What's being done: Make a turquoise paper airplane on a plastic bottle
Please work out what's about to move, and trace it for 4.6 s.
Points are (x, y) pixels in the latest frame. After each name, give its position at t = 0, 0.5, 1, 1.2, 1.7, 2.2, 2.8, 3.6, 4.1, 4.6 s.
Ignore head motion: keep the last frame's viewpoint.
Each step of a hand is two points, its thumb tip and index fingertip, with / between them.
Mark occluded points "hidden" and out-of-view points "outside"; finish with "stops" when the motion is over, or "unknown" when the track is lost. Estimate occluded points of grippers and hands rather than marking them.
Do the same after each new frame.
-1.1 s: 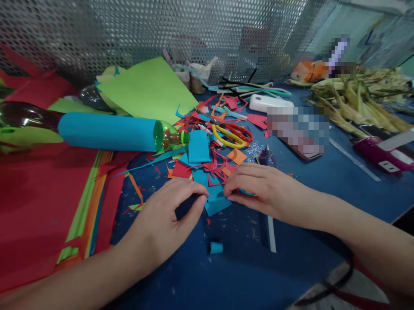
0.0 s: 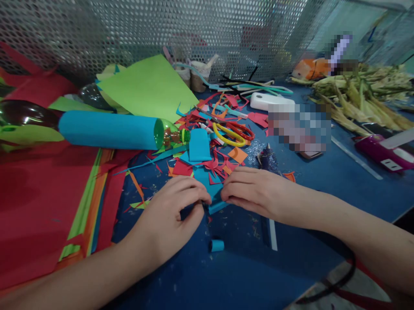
dark blue hot glue gun: (268, 162) (268, 162) (268, 162) (268, 162) (268, 162) (268, 162) (268, 162) (268, 162) (271, 177) (337, 207)
left hand: (199, 198)/(209, 208) (206, 204)/(211, 209) (206, 204)/(213, 210) (209, 206)/(214, 210) (213, 209)/(212, 207) (210, 208)/(213, 207) (210, 201)/(213, 208) (210, 201)/(211, 208) (210, 202)/(213, 209) (207, 209)/(211, 211)
right hand: (228, 200)/(224, 205) (228, 201)/(224, 206) (233, 203)/(231, 208) (230, 205)/(229, 208) (226, 197)/(226, 199) (229, 201)/(227, 203) (229, 202)/(229, 207) (265, 171)/(264, 168) (286, 193)/(278, 175) (323, 236)/(292, 231)

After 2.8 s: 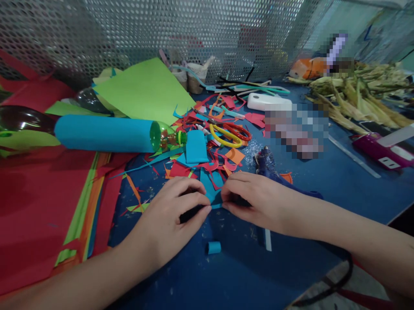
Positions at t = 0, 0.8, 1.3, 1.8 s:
dark blue hot glue gun: (264, 165) (264, 165) (268, 178) (328, 207)
left hand: (207, 203)/(209, 211) (207, 203)/(208, 211) (207, 204)/(209, 211) (204, 211)/(207, 213)
right hand: (226, 204)/(226, 209) (260, 172)/(260, 169) (282, 194)/(275, 175) (317, 238)/(288, 232)

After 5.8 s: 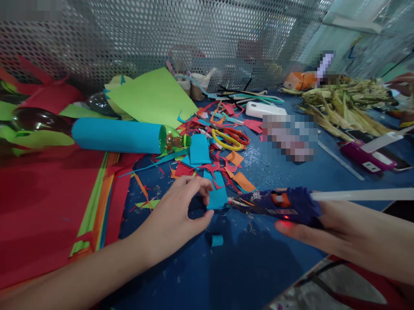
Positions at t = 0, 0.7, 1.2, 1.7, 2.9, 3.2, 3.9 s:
dark blue hot glue gun: hidden (280, 200) (273, 176) (264, 164) stops
left hand: (205, 207)/(212, 193) (205, 208)/(212, 192) (204, 206)/(211, 191) (204, 206)/(211, 191) (205, 201)/(215, 190) (204, 201)/(212, 193) (208, 198)/(212, 203)

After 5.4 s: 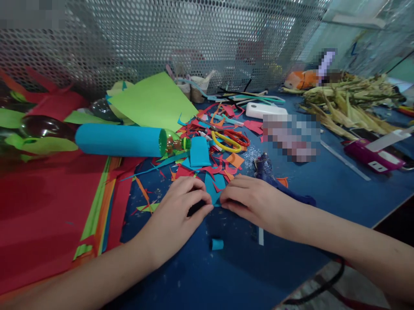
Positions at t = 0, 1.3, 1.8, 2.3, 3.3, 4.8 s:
turquoise paper wing with folded edge: (215, 191) (213, 189) (217, 189) (216, 192) (214, 194) (180, 184)
turquoise paper wing piece: (200, 152) (200, 152) (200, 152) (200, 152) (200, 152) (251, 173)
left hand: (211, 205)/(210, 209) (207, 197)/(206, 200) (197, 192)/(202, 189) (200, 196)/(202, 187) (200, 204)/(207, 204) (171, 158)/(169, 150)
right hand: (223, 205)/(222, 208) (229, 191)/(225, 196) (235, 189)/(234, 184) (234, 193)/(227, 193) (221, 175)/(215, 175) (220, 140)/(215, 146)

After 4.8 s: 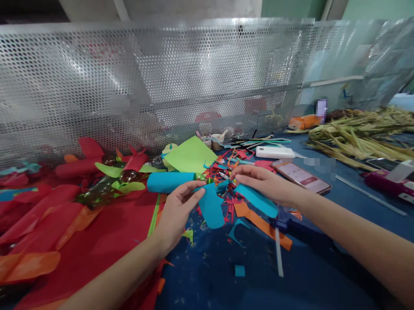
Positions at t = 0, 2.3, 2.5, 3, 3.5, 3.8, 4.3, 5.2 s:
turquoise paper wing with folded edge: (212, 207) (220, 203) (223, 205) (226, 215) (226, 218) (226, 219) (222, 218) (223, 215)
turquoise paper wing piece: (256, 199) (244, 196) stops
yellow-handled scissors: hidden (267, 198) (260, 221) (254, 224) (253, 225) (252, 226) (246, 177) (239, 176)
left hand: (207, 189)/(204, 185) (211, 193)/(209, 190) (209, 191)/(206, 188) (211, 196)/(209, 193) (212, 199)/(209, 196) (213, 199)/(210, 196) (215, 200)/(214, 196) (217, 205)/(213, 199)
right hand: (234, 178)/(232, 182) (242, 204)/(247, 197) (239, 234)/(246, 214) (229, 243)/(242, 214) (230, 239)/(249, 223) (231, 240)/(250, 227) (237, 173)/(245, 173) (236, 179)/(227, 177)

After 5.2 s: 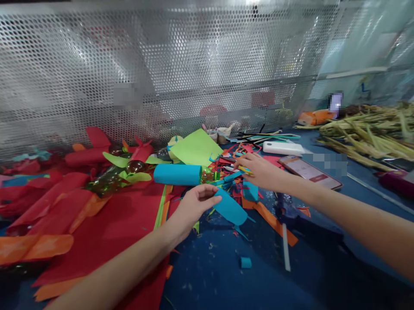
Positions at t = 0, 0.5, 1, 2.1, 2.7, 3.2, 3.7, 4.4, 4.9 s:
turquoise paper wing with folded edge: (230, 208) (235, 218) (237, 187) (236, 193) (289, 256) (298, 241) (234, 250) (214, 237) (217, 238)
green plastic bottle wrapped in turquoise paper: (182, 175) (182, 175) (182, 175) (182, 175) (185, 176) (187, 178) (208, 191) (209, 192) (211, 194)
left hand: (224, 198)/(219, 192) (231, 203)/(225, 197) (226, 192)/(225, 196) (227, 200)/(223, 202) (172, 181)/(176, 159) (169, 190)/(174, 167) (192, 205)/(191, 192) (189, 205)/(187, 190) (193, 213)/(186, 190)
right hand: (243, 173)/(234, 171) (231, 197)/(231, 200) (246, 172)/(248, 174) (243, 179)/(245, 179) (277, 238)/(267, 225) (281, 215)/(276, 220) (225, 217)/(229, 217) (207, 214)/(212, 217) (210, 215)/(214, 218)

